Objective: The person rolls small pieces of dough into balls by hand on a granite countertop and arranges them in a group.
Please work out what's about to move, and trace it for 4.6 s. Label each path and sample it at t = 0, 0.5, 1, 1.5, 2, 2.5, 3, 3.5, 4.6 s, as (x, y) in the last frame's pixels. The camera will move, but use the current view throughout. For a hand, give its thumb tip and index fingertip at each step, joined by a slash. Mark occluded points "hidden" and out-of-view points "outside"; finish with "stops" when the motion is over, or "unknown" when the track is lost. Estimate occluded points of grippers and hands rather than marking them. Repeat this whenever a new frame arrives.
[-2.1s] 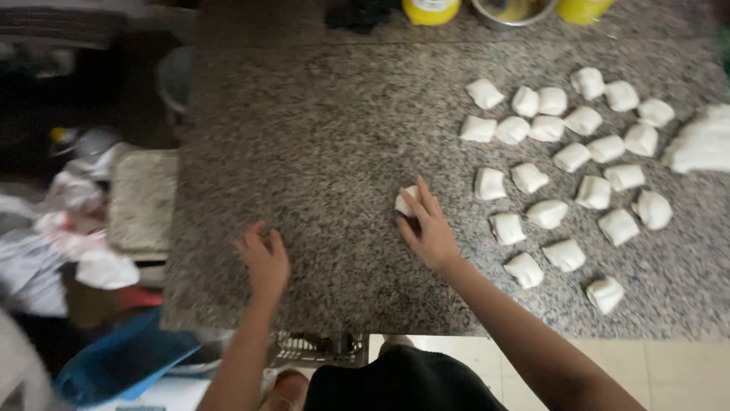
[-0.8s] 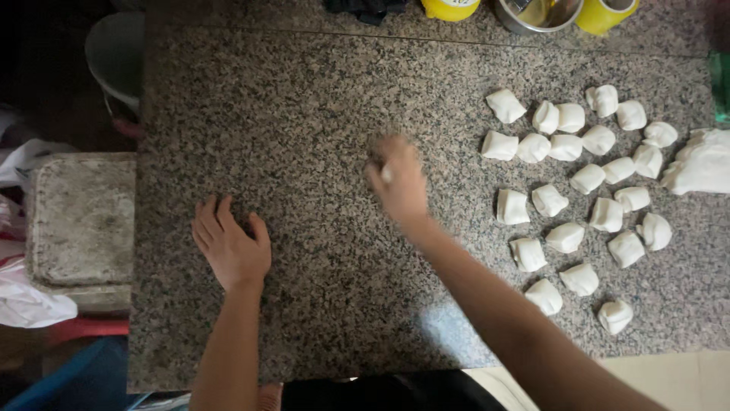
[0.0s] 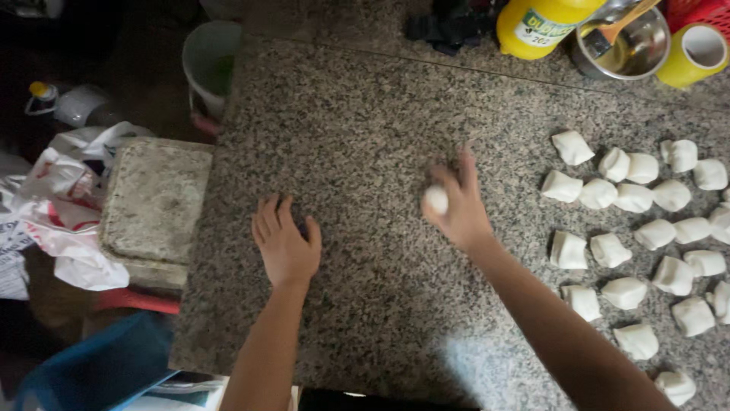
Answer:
small white dough piece: (436, 200) (424, 202) (398, 195) (375, 180) (332, 149) (280, 53) stops
small white dough piece: (561, 186) (561, 186) (561, 186) (561, 186) (561, 186) (561, 186) (566, 187) (435, 238) (437, 249)
left hand: (307, 217)/(284, 199) (288, 195)/(274, 179) (282, 187)/(265, 166) (282, 185)/(266, 165) (283, 182)/(268, 161) (289, 184)/(273, 167) (290, 191)/(272, 170) stops
right hand: (423, 196)/(432, 171) (404, 201)/(420, 176) (381, 191)/(405, 166) (352, 176)/(383, 144) (313, 155)/(340, 125) (301, 93)/(317, 65) (564, 187)/(573, 171) (418, 261)/(432, 244) (423, 250)/(442, 220)

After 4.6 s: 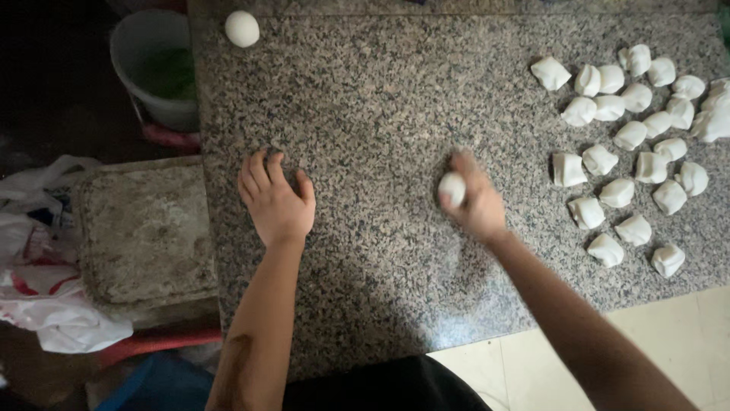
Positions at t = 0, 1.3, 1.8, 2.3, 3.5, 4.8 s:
small white dough piece: (452, 190) (378, 150) (367, 140) (364, 137) (342, 177) (284, 28)
right hand: (441, 194)/(452, 161) (366, 137)/(358, 120) (357, 126)/(348, 121) (351, 130)/(344, 115) (328, 181)/(323, 162) (279, 61)/(302, 12)

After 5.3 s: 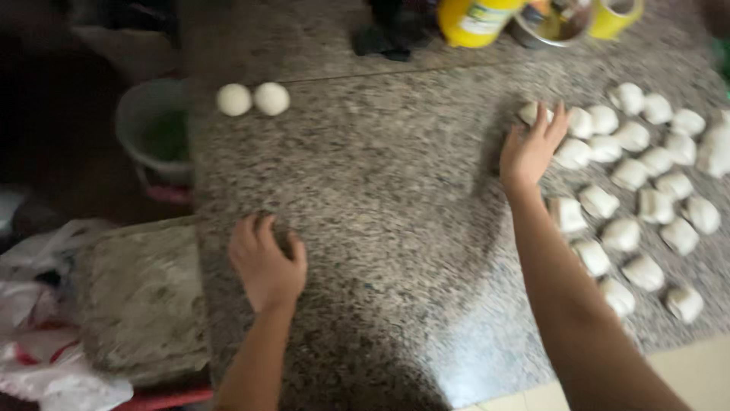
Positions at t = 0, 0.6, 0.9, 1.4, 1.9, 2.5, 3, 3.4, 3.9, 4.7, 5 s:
small white dough piece: (534, 114) (462, 211) (456, 217) (447, 227) (439, 231) (414, 207) (403, 204) (393, 221) (371, 209) (322, 95) (309, 102)
right hand: (513, 131)/(538, 105) (440, 244)/(469, 211) (430, 196)/(446, 178) (430, 211)/(450, 191) (426, 225)/(439, 207) (396, 199)/(403, 182) (391, 199)/(398, 183) (383, 227)/(391, 202) (357, 220)/(372, 189) (318, 114)/(339, 84) (311, 130)/(333, 91)

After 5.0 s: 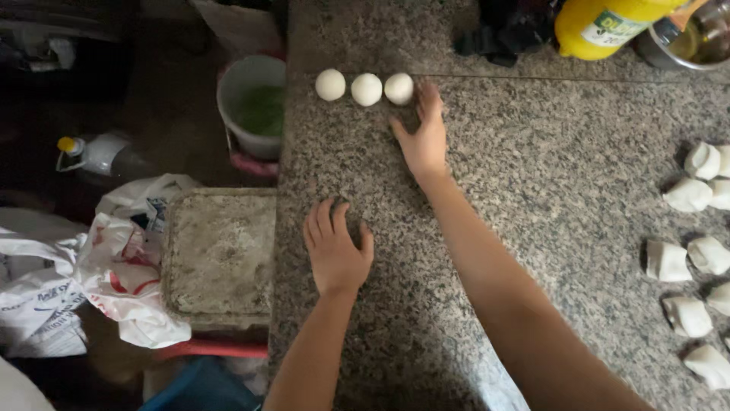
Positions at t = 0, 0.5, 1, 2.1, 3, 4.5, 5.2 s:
small white dough piece: (667, 260) (667, 260) (674, 295) hidden (506, 242) (448, 253) (381, 188)
right hand: (393, 117)/(425, 80) (576, 258)/(592, 249) (662, 297)/(703, 286) (484, 238)/(508, 213) (492, 240)/(504, 222) (433, 256)/(449, 229) (374, 206)/(398, 174)

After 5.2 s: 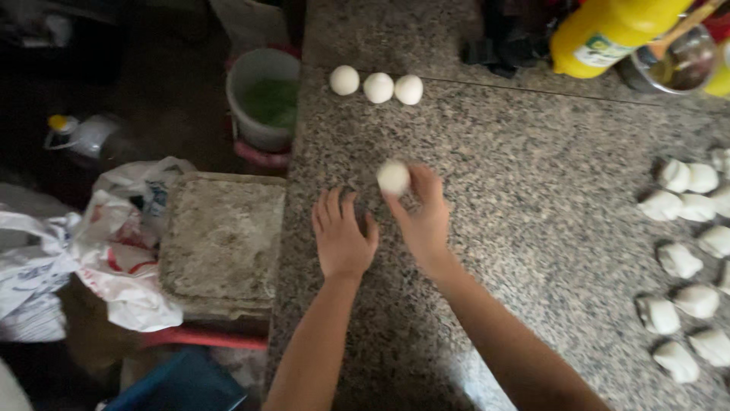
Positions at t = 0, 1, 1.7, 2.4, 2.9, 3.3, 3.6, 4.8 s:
small white dough piece: (394, 177) (344, 111) stops
small white dough piece: (658, 314) (658, 314) (579, 314) (572, 289) (571, 278) (537, 293) (514, 247) (473, 248)
right hand: (386, 193)/(410, 165) (598, 281)/(612, 274) (550, 323)/(595, 301) (561, 276)/(595, 254) (564, 271)/(589, 255) (524, 289)/(537, 275) (508, 234)/(510, 219) (460, 264)/(487, 236)

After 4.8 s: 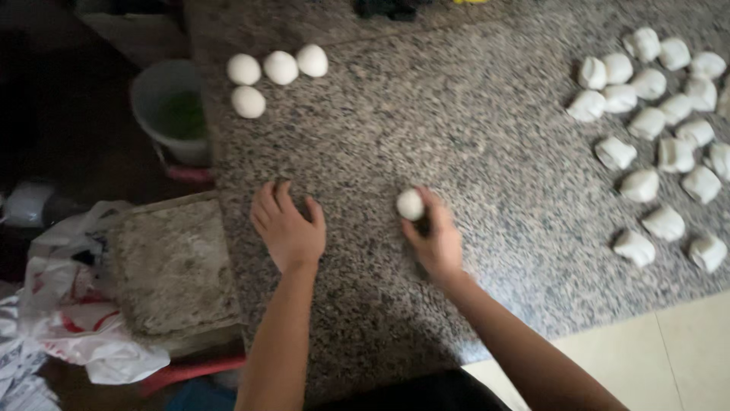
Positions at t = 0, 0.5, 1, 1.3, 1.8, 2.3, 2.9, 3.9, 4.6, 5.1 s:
small white dough piece: (411, 204) (288, 83) (286, 108) stops
small white dough piece: (633, 248) (633, 248) (633, 248) (633, 248) (631, 237) (541, 243) (523, 255) (478, 255) (459, 212) (445, 225)
left hand: (307, 199)/(283, 185) (309, 197)/(284, 182) (313, 200)/(288, 187) (314, 206)/(289, 195) (325, 269)/(299, 255) (325, 287)/(303, 275) stops
right hand: (403, 223)/(420, 189) (284, 106)/(302, 83) (400, 196)/(405, 179) (557, 258)/(559, 254) (639, 232)/(629, 223) (543, 261)/(551, 240) (514, 268)/(506, 246) (464, 258)/(460, 237) (443, 211)/(459, 167) (428, 227)/(440, 187)

